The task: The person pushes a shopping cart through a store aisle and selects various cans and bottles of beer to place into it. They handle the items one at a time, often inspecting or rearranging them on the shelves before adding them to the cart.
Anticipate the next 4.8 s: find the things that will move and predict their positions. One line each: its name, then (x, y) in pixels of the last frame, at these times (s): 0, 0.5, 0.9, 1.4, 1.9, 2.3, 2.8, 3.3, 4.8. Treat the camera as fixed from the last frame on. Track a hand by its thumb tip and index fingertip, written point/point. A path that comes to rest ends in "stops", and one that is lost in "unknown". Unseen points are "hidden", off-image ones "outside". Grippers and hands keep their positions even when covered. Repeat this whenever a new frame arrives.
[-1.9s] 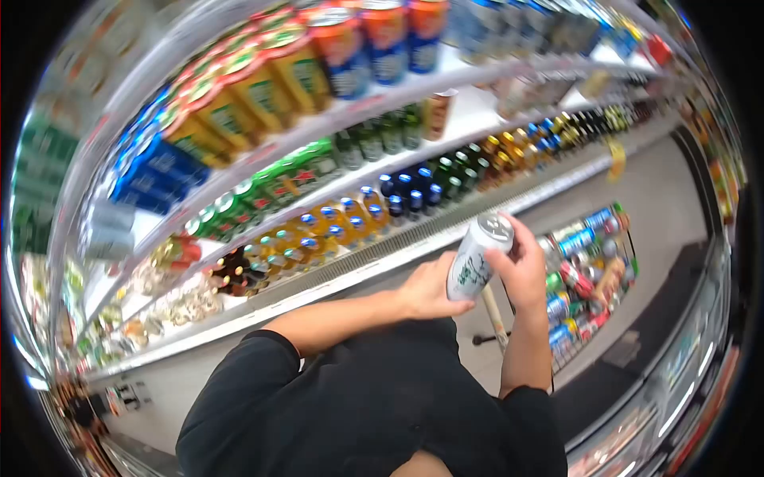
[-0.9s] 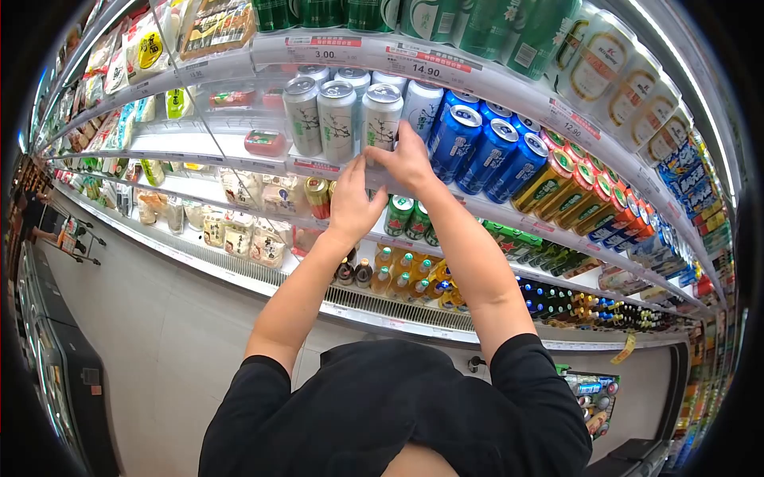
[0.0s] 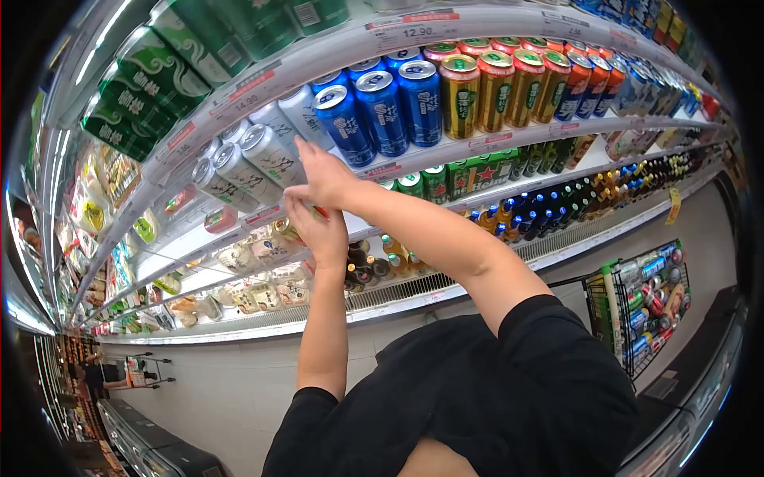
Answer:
silver beer can with bamboo print: (626, 273) (626, 273) (626, 273) (629, 271) (662, 273) (547, 258) (362, 226) (297, 151) (308, 147)
left hand: (336, 200)/(300, 190) (552, 283)/(552, 276) (636, 288)/(638, 279) (629, 286)/(631, 276) (645, 293)/(649, 262) (543, 296)/(530, 262) (395, 264)/(361, 235) (340, 202)/(302, 188) (353, 192)/(324, 176)
right hand: (289, 194)/(300, 139) (584, 276)/(582, 270) (627, 274)/(629, 281) (626, 266)/(627, 278) (669, 270)/(674, 262) (552, 261)/(562, 230) (348, 242)/(334, 181) (288, 165)/(282, 112) (295, 152)/(305, 121)

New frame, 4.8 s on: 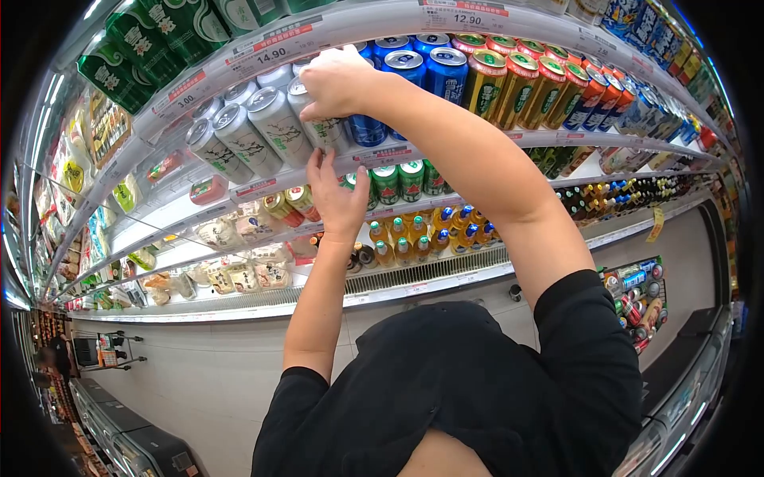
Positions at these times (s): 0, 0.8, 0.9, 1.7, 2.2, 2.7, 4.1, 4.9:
green Heineken can: (612, 313) (612, 313) (612, 313) (610, 312) (589, 314) (620, 299) (340, 216) (330, 197)
left hand: (361, 171)/(331, 151) (490, 293)/(493, 286) (517, 293)/(520, 286) (613, 321)/(611, 310) (598, 325)/(591, 306) (623, 311)/(621, 293) (362, 234)/(334, 224) (348, 203)/(327, 198)
right hand: (308, 120)/(322, 90) (518, 285)/(517, 284) (556, 289)/(554, 289) (621, 317)/(626, 321) (612, 299)/(616, 307) (637, 289)/(644, 295) (340, 231)/(334, 197) (331, 202)/(334, 185)

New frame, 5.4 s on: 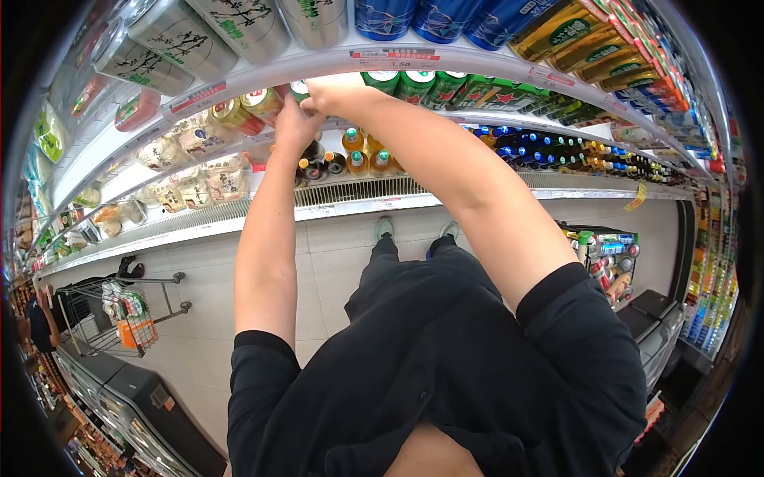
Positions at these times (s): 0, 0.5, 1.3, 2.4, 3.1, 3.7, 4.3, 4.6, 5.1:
blue and white can with yellow top: (584, 291) (584, 291) (584, 291) (588, 294) (589, 294) (599, 300) (611, 308) stops
shopping cart with green corners: (603, 262) (603, 262) (603, 262) (603, 262) (603, 262) (603, 262) (605, 283) stops
left hand: (329, 111)/(298, 100) (384, 221)/(375, 208) (580, 277)/(582, 268) (579, 306)/(577, 298) (579, 304)/(576, 296) (586, 310)/(584, 304) (589, 277)/(587, 266) (587, 281)/(581, 271) (580, 295)/(570, 285)
right hand: (308, 106)/(311, 81) (425, 220)/(425, 215) (592, 326)/(595, 323) (582, 285)/(577, 296) (580, 284)/(576, 294) (581, 296)/(584, 303) (570, 331)/(565, 338) (571, 334)/(566, 341) (577, 328)/(572, 335)

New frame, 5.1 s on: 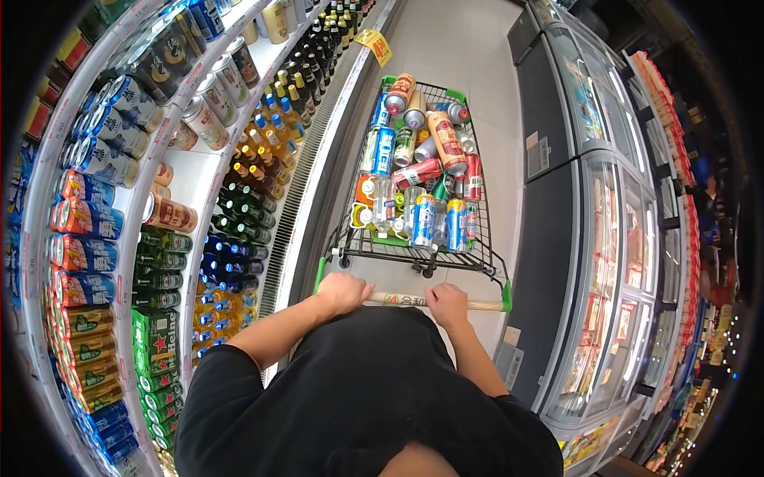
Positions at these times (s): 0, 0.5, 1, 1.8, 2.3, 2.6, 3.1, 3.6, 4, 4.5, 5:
shopping cart with green corners: (420, 179) (422, 181) (432, 180) (439, 189) (433, 177) stops
tall tan and red beer can: (400, 93) (400, 93) (400, 93) (400, 93) (400, 93) (400, 93) (392, 101) (392, 97) (393, 86) (281, 133) (217, 185)
left hand: (371, 288)/(355, 296) (393, 291)/(379, 300) (421, 316)/(412, 311) (355, 287)/(359, 280) (312, 233)/(318, 230) (306, 204)/(309, 201) (367, 120)/(367, 122) (389, 97)/(390, 106) (369, 101)/(365, 97) (283, 151)/(286, 121) (222, 177)/(222, 182)
right hand: (427, 290)/(435, 297) (394, 303)/(400, 297) (430, 297)/(439, 301) (409, 299)/(413, 309) (384, 259)/(387, 268) (366, 200)/(370, 202) (383, 116)/(407, 105) (387, 107)/(408, 98) (394, 83)/(411, 75) (287, 118)/(274, 106) (207, 188)/(209, 170)

